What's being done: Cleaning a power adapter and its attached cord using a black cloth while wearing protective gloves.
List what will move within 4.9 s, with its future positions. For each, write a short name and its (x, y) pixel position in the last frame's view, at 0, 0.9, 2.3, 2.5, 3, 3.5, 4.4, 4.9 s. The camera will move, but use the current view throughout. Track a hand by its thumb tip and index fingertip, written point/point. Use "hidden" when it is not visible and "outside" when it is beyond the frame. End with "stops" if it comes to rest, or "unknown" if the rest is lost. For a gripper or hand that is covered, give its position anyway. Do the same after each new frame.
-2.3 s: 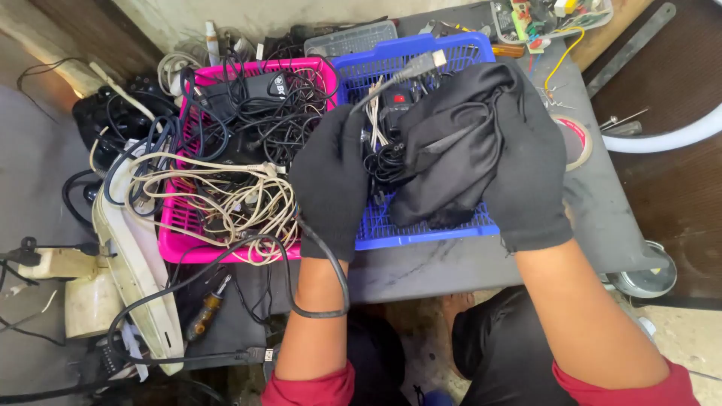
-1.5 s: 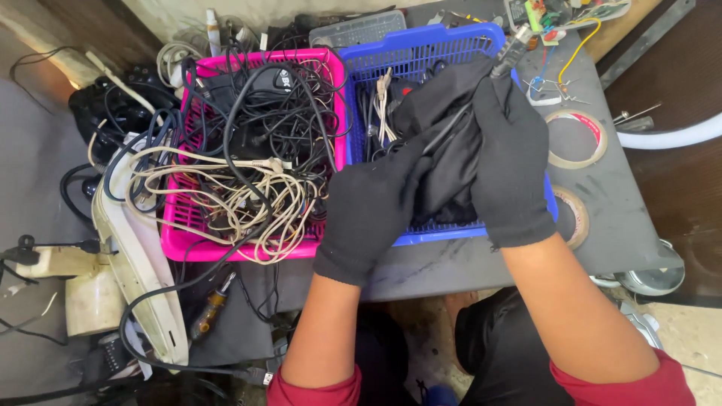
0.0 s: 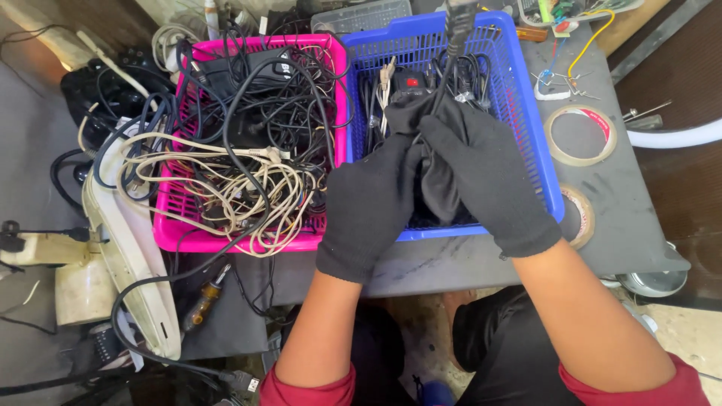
black cloth: (434, 164) (443, 166) (438, 155) (452, 152) (441, 155) (460, 146) (440, 141) (456, 159)
thick black cord with plugs: (259, 192) (257, 197) (255, 194) (249, 195) (409, 139) (442, 132) (482, 154) (370, 136)
left hand: (416, 157)/(411, 146) (432, 156)/(422, 151) (420, 166)/(426, 140) (428, 157)/(430, 130) (402, 150)/(390, 138) (424, 144)/(412, 138) (403, 170)/(414, 151) (346, 197)/(306, 191)
right hand: (427, 120)/(438, 146) (434, 110)/(436, 93) (438, 107)/(437, 94) (480, 93)/(472, 84) (484, 80)/(488, 67) (504, 79)/(490, 65) (395, 184)/(386, 160) (478, 76)/(472, 91)

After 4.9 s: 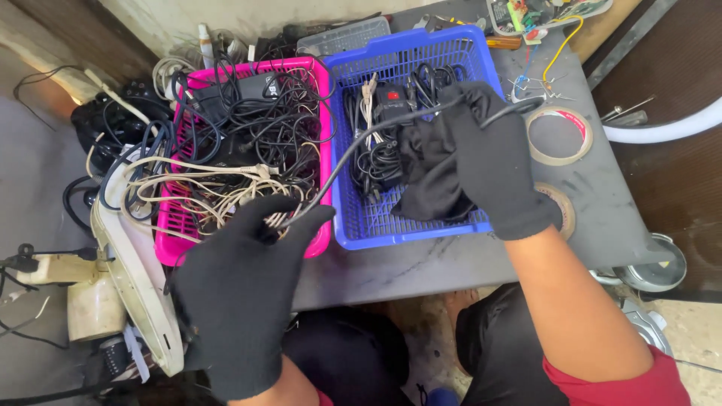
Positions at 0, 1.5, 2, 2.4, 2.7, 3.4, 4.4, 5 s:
black cloth: (434, 169) (457, 145) (442, 150) (427, 161) (412, 166) (431, 148) (405, 151) (399, 128)
thick black cord with plugs: (350, 152) (392, 138) (409, 144) (399, 149) (389, 129) (421, 156) (414, 168) (418, 168)
left hand: (328, 210)/(293, 206) (367, 149)/(375, 141) (395, 165)/(380, 179) (401, 171)/(400, 147) (380, 143)/(385, 152) (403, 174)/(360, 203) (392, 162)/(366, 190) (424, 174)/(413, 170)
right hand: (447, 92)/(445, 106) (507, 79)/(498, 60) (477, 89)/(452, 62) (455, 85)/(444, 89) (423, 110)/(411, 103) (461, 88)/(423, 69) (423, 94)/(420, 87) (410, 103)/(423, 76)

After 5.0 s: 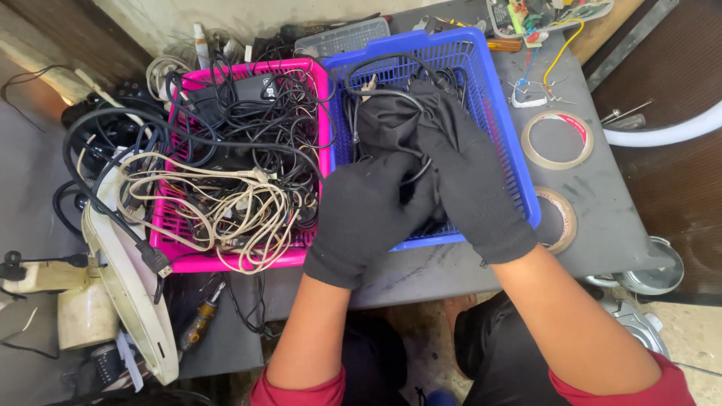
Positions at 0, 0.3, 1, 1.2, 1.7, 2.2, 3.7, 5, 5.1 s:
black cloth: (400, 133) (448, 141) (423, 148) (419, 130) (408, 133) (409, 127) (409, 160) (425, 170) (422, 169)
thick black cord with plugs: (420, 174) (428, 161) (445, 186) (447, 186) (423, 198) (316, 198) (428, 116) (408, 146) (411, 149)
left hand: (426, 180)/(414, 176) (429, 177)/(414, 182) (415, 204)/(421, 208) (406, 213)/(420, 208) (412, 207)/(415, 196) (430, 205)/(423, 189) (415, 178)/(400, 180) (396, 169)/(402, 132) (405, 168)/(407, 134)
right hand: (412, 108)/(425, 79) (439, 109)/(435, 88) (441, 116)/(447, 71) (441, 110)/(446, 59) (418, 105)/(414, 99) (441, 95)/(448, 62) (412, 126)/(409, 136) (420, 118)/(413, 104) (427, 104)/(414, 113)

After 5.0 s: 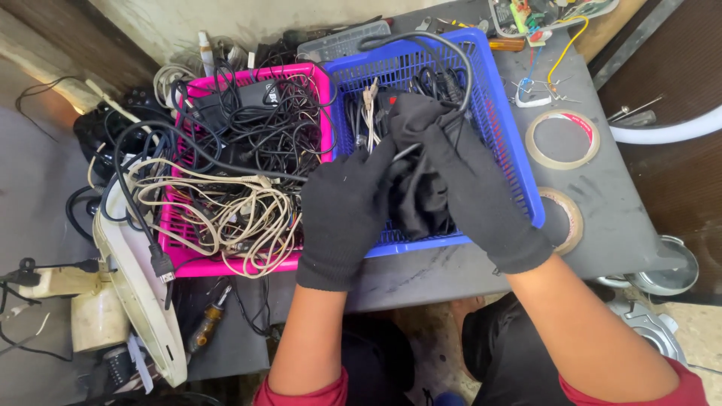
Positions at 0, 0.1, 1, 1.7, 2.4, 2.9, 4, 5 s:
black cloth: (423, 175) (421, 173) (445, 153) (428, 162) (424, 162) (413, 170) (432, 158) (424, 164)
thick black cord with plugs: (406, 151) (409, 154) (416, 147) (412, 147) (412, 145) (404, 152) (424, 146) (398, 156)
left hand: (395, 173)/(400, 137) (403, 173)/(405, 139) (392, 159)/(377, 166) (403, 155)/(392, 167) (411, 156)/(386, 172) (402, 168)/(388, 167) (400, 169)/(396, 164) (387, 169)/(384, 160)
right hand: (417, 123)/(410, 109) (423, 109)/(411, 118) (476, 100)/(458, 95) (439, 111)/(439, 109) (411, 157)/(399, 145) (405, 142)/(400, 137) (454, 96)/(436, 111) (417, 145)/(408, 167)

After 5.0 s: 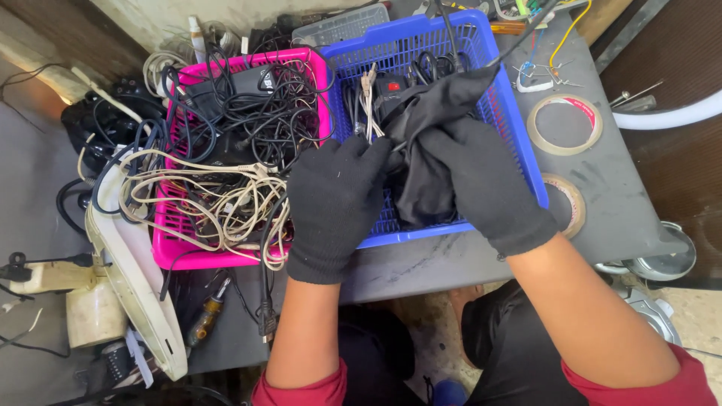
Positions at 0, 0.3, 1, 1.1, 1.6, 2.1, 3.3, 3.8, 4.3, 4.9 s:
black cloth: (426, 152) (461, 132) (448, 139) (446, 139) (429, 143) (415, 157) (448, 140) (433, 151) (415, 155) (432, 150)
thick black cord with plugs: (400, 144) (428, 130) (417, 134) (417, 133) (403, 131) (397, 126) (393, 112) (396, 134) (387, 155) (398, 140)
left hand: (389, 158)/(386, 148) (379, 165)/(382, 158) (381, 153)/(393, 134) (376, 150)/(390, 131) (379, 141)/(377, 130) (384, 144)/(383, 128) (344, 153)/(324, 178) (340, 150)/(348, 153) (367, 158)/(349, 160) (363, 155)/(346, 160)
right hand: (420, 133)/(410, 156) (487, 121)/(487, 78) (473, 93)/(469, 84) (479, 90)/(475, 83) (459, 94)/(452, 87) (436, 100)/(427, 95) (486, 78)/(460, 83) (459, 90)/(451, 100) (431, 146)/(413, 124) (463, 90)/(435, 91)

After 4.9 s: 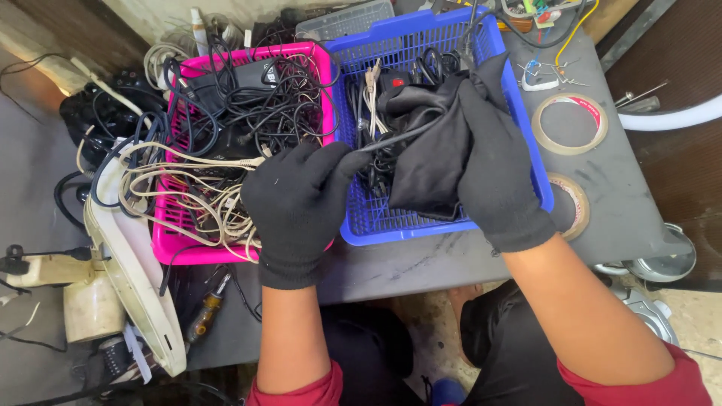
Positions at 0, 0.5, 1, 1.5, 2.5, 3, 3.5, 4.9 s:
black cloth: (434, 147) (422, 149) (430, 139) (430, 136) (431, 140) (440, 143) (429, 148) (396, 141)
thick black cord with plugs: (400, 136) (388, 139) (376, 105) (316, 76) (420, 96) (424, 136) (407, 142) (330, 66)
left hand: (365, 152)/(348, 156) (369, 153)/(351, 163) (286, 145)/(297, 164) (137, 195)/(180, 189) (398, 150)/(397, 124) (401, 162)/(414, 134) (393, 163)/(401, 143) (352, 112)/(364, 112)
right hand: (467, 86)/(439, 87) (430, 103)/(408, 108) (466, 86)/(438, 102) (463, 89)/(443, 93) (451, 91)/(431, 92) (461, 83)/(446, 103) (436, 93)/(415, 118) (366, 165)/(394, 191)

